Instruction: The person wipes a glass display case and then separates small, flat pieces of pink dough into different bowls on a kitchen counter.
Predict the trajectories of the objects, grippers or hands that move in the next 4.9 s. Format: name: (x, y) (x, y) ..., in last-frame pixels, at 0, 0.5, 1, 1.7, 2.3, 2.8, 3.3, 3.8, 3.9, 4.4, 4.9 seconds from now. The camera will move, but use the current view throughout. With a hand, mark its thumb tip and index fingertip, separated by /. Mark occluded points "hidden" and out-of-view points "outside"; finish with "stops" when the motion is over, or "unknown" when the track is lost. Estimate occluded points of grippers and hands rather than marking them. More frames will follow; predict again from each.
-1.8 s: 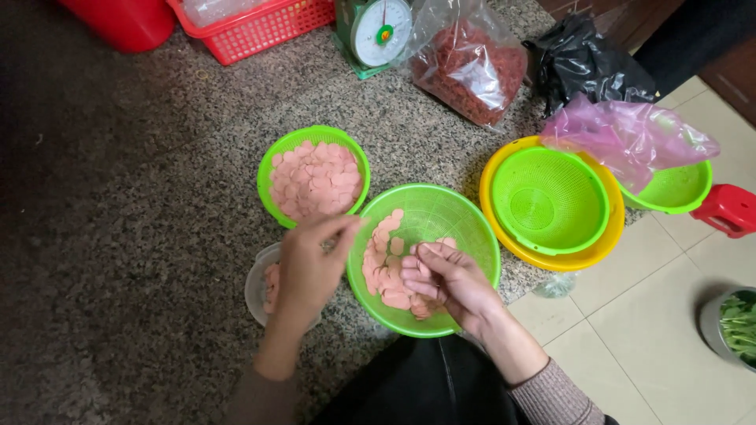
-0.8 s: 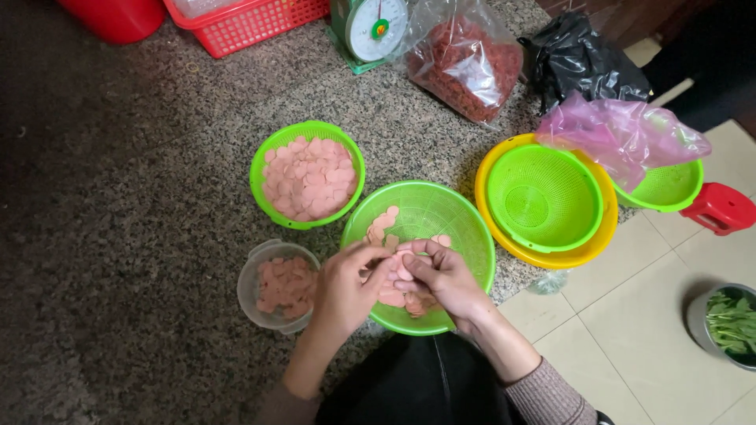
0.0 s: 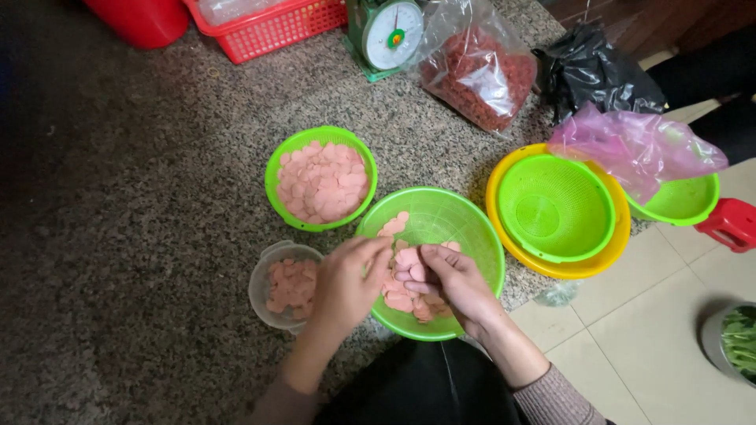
left hand: (388, 251)/(391, 237) (399, 265)/(403, 259) (320, 216)/(314, 210) (365, 242)/(368, 236) (404, 273)/(413, 259) (403, 271)/(403, 268) (377, 239)/(379, 226) (413, 275)/(412, 268) (413, 276)/(406, 269) (371, 238)/(379, 239) (406, 274)/(408, 265)
right hand: (421, 250)/(405, 257) (414, 252)/(403, 260) (412, 256)/(403, 255) (418, 262)/(404, 249) (427, 256)/(408, 245) (418, 264)/(411, 244) (424, 258)/(411, 242) (423, 253)/(414, 235) (422, 251)/(414, 231) (428, 249)/(417, 247) (428, 243)/(407, 245)

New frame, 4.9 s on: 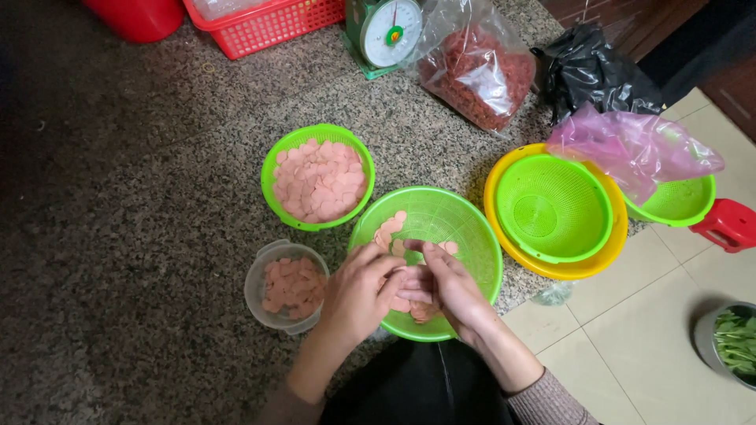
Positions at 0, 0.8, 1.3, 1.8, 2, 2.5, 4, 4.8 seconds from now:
handful of flat pink dough pieces: hidden hidden hidden (422, 268) (431, 263) (419, 274) (410, 266) (406, 269)
left hand: (403, 275)/(406, 266) (362, 263)/(362, 248) (378, 305)/(370, 288) (385, 314)/(376, 298) (384, 299)/(379, 284) (405, 267)/(410, 255) (352, 231)/(353, 225) (381, 261)/(380, 254)
right hand: (426, 244)/(404, 246) (428, 240)/(422, 235) (389, 294)/(379, 256) (418, 259)/(406, 259) (430, 259)/(415, 250) (420, 272)/(411, 263) (408, 254)/(401, 252) (401, 255)/(397, 252)

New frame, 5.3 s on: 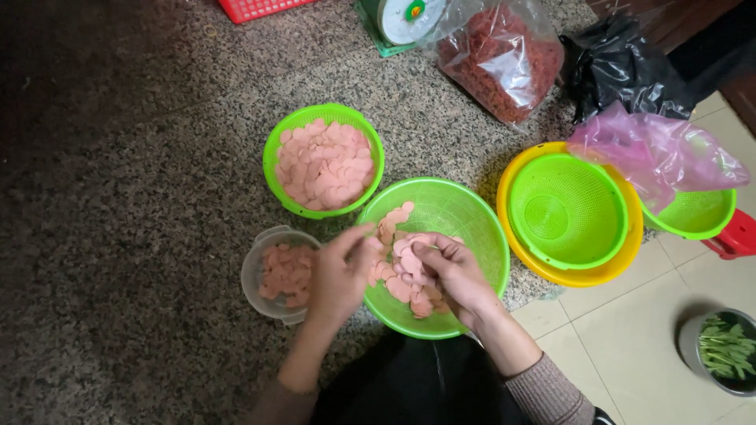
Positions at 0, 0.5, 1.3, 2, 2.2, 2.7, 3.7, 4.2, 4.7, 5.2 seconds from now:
left hand: (374, 241)/(373, 223) (391, 256)/(389, 250) (399, 258)/(396, 245) (347, 206)/(352, 200) (383, 241)/(382, 226) (381, 241)/(380, 235) (392, 259)/(392, 257) (380, 240)/(384, 237) (387, 238)/(389, 221) (399, 262)/(402, 256)

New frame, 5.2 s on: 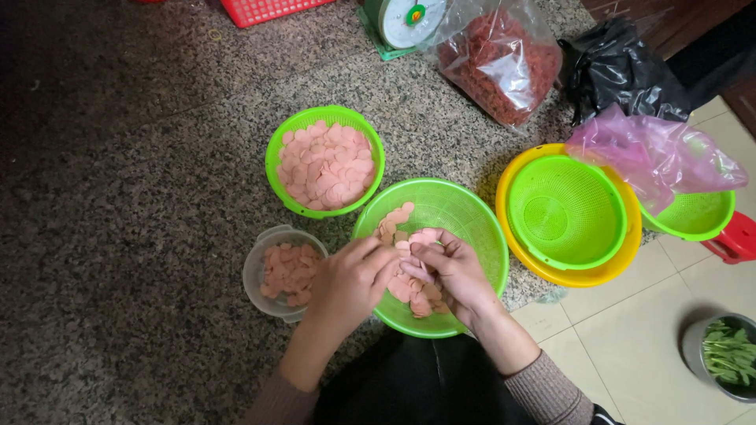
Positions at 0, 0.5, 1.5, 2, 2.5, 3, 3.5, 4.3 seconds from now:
handful of flat pink dough pieces: (415, 249) (414, 249) (409, 253) (405, 256) (406, 252) (402, 256) (405, 257) (395, 271)
left hand: (396, 263)/(400, 257) (343, 215)/(349, 208) (361, 233)/(365, 227) (390, 251)/(392, 236) (329, 241)/(333, 239) (348, 244)/(349, 240) (385, 253)/(385, 251) (388, 259)/(388, 251)
right hand: (408, 248)/(410, 238) (413, 244)/(413, 240) (418, 240)/(407, 244) (407, 250)/(398, 247) (415, 246)/(400, 242) (410, 248)/(394, 243) (413, 248)/(400, 251) (402, 264)/(384, 258)

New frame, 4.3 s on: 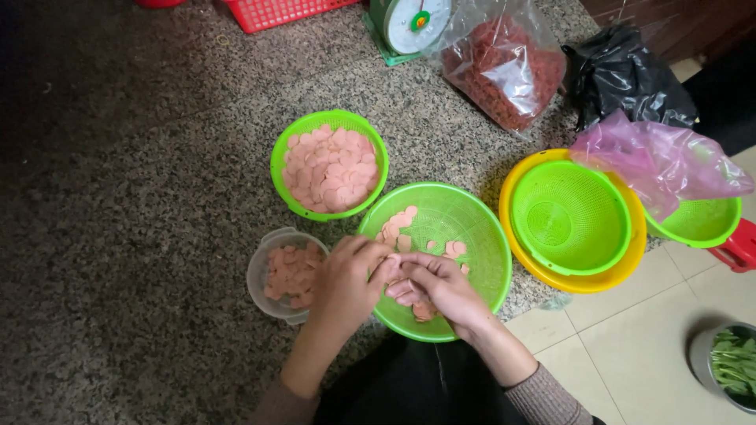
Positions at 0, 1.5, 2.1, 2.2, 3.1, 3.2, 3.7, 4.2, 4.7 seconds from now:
handful of flat pink dough pieces: (399, 274) (405, 266) (412, 259) (411, 254) (398, 269) (405, 270) hidden hidden hidden
left hand: (392, 262)/(392, 254) (400, 260)/(402, 245) (399, 263)/(401, 261) (393, 265)/(394, 262) (382, 262)/(384, 255) (363, 242)/(368, 237) (358, 248)/(346, 226) (366, 261)/(348, 222) (373, 252)/(366, 225)
right hand: (407, 267)/(388, 261) (407, 257)/(400, 261) (419, 250)/(413, 252) (421, 247)/(414, 249) (409, 258)/(395, 258) (412, 256)/(398, 254) (426, 250)/(424, 238) (402, 308)/(406, 267) (413, 262)/(413, 250)

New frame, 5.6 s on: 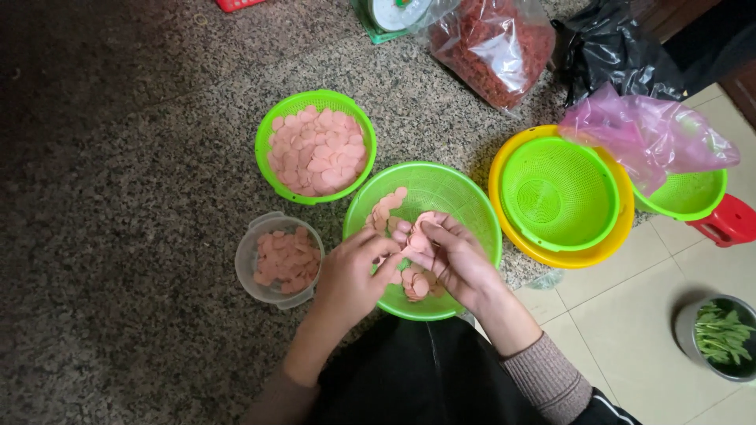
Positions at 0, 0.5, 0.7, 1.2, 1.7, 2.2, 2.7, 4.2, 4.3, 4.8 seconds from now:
handful of flat pink dough pieces: (417, 237) (413, 236) (412, 239) (406, 247) (406, 251) (405, 244) (406, 241) (404, 242) (404, 240) (411, 240)
left hand: (402, 258)/(397, 253) (363, 220)/(365, 203) (401, 246)/(397, 225) (392, 240)/(392, 235) (392, 248)/(393, 247) (323, 187)/(329, 175) (397, 247)/(396, 231) (391, 241)/(389, 240) (385, 238)/(384, 235) (328, 191)/(329, 187)
right hand: (422, 221)/(418, 216) (423, 214)/(414, 220) (422, 214)/(414, 223) (413, 225)/(400, 222) (396, 242)/(397, 225) (412, 232)/(406, 223) (413, 234)/(413, 210) (416, 230)/(407, 230) stops

